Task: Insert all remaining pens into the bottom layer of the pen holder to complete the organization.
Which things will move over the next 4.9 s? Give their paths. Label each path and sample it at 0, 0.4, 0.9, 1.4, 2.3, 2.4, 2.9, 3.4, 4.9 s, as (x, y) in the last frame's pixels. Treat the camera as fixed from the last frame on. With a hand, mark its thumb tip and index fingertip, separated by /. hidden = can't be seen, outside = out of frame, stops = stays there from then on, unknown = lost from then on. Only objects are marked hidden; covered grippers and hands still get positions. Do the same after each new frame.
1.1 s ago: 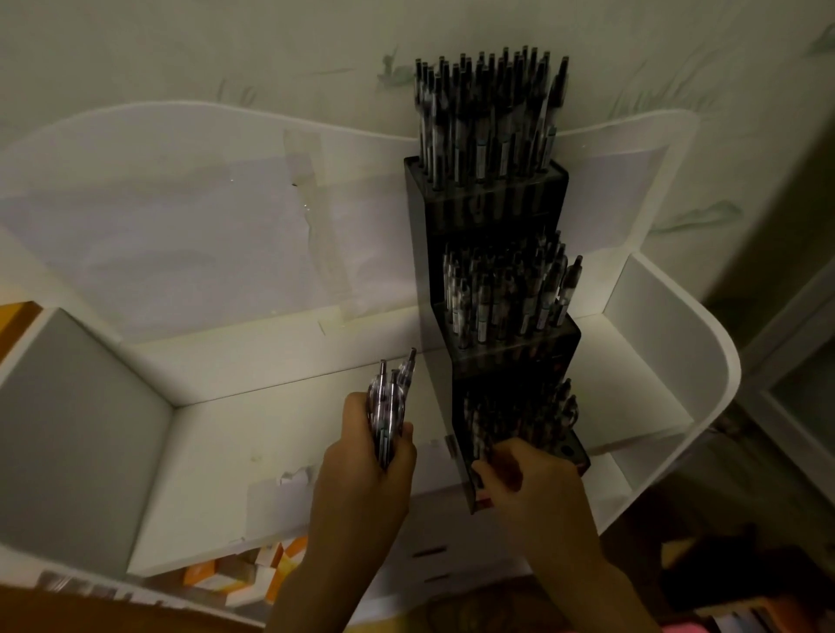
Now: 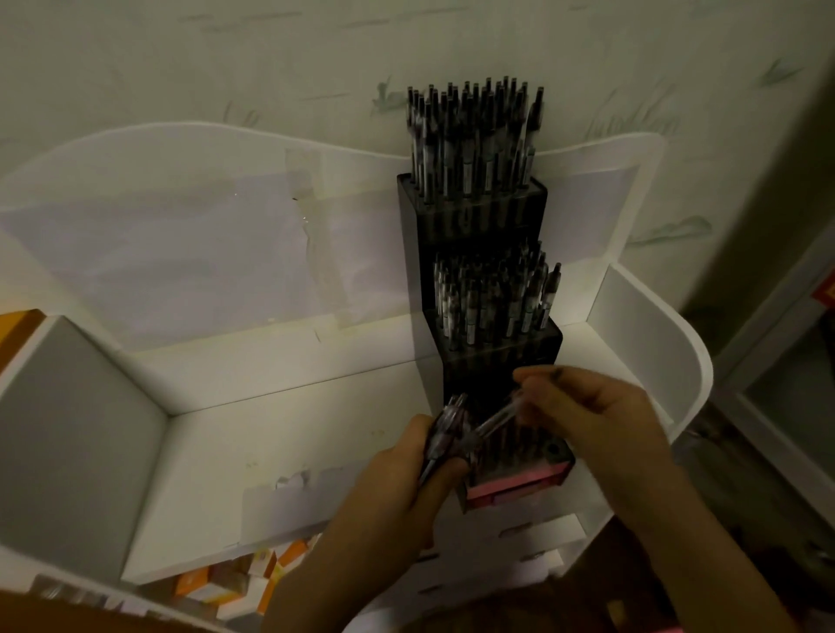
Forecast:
bunch of black and clear pens: (442, 437) (428, 448) (401, 458) (393, 459) (447, 446) (446, 446) (451, 438) (433, 432) (495, 440)
black and clear pen: (502, 416) (536, 426) (505, 437) (490, 454) hidden hidden hidden hidden hidden
black and clear pen: hidden hidden hidden hidden hidden (461, 449) (496, 446) (560, 427) hidden
left hand: (465, 458)/(461, 449) (449, 461)/(447, 454) (422, 468)/(415, 467) (410, 469)/(405, 472) (451, 458)/(454, 472) (459, 467)/(459, 475) (471, 461)/(471, 477) (447, 450)/(449, 467) (525, 445)/(542, 426)
right hand: (538, 385)/(523, 376) (541, 415)/(545, 401) (500, 430)/(506, 421) (484, 455)/(493, 446) (469, 457)/(461, 430) (470, 448)/(463, 431) (519, 422)/(509, 414) (579, 407)/(574, 398) (543, 411)/(518, 383)

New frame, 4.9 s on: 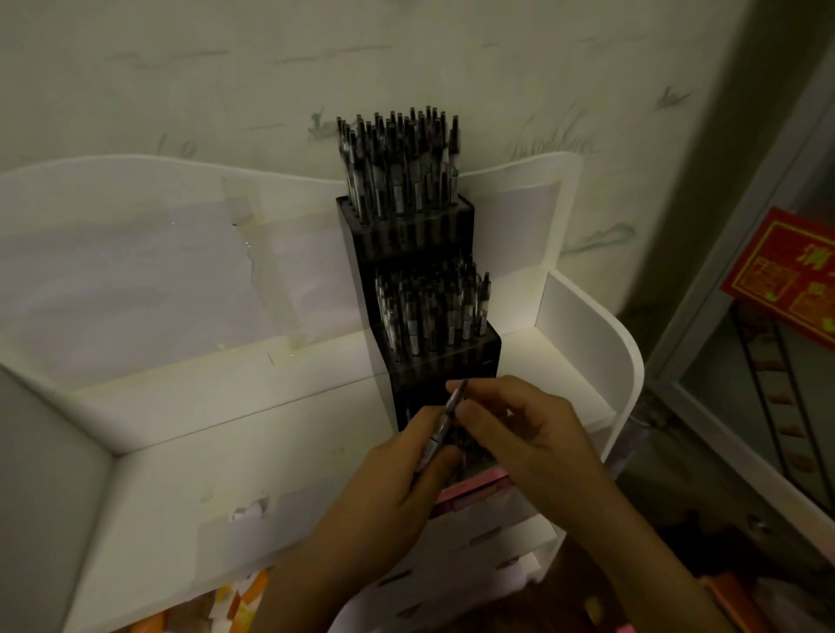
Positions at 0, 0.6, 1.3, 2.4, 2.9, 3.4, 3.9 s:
black and clear pen: (444, 420) (532, 384) (499, 421) hidden hidden hidden hidden
black and clear pen: hidden (437, 421) (416, 415) (422, 422) (453, 433) (531, 407) (503, 414)
left hand: (461, 444)/(475, 424) (432, 421)/(465, 391) (416, 424)/(446, 384) (427, 434)/(449, 386) (451, 444)/(459, 390) (417, 429)/(433, 392) (428, 427)/(428, 374)
right hand: (470, 409)/(449, 385) (569, 358)/(561, 357) (494, 416)/(499, 409) (475, 439)/(480, 417) (469, 434)/(457, 417) (550, 387)/(546, 380) (504, 410)/(503, 403)

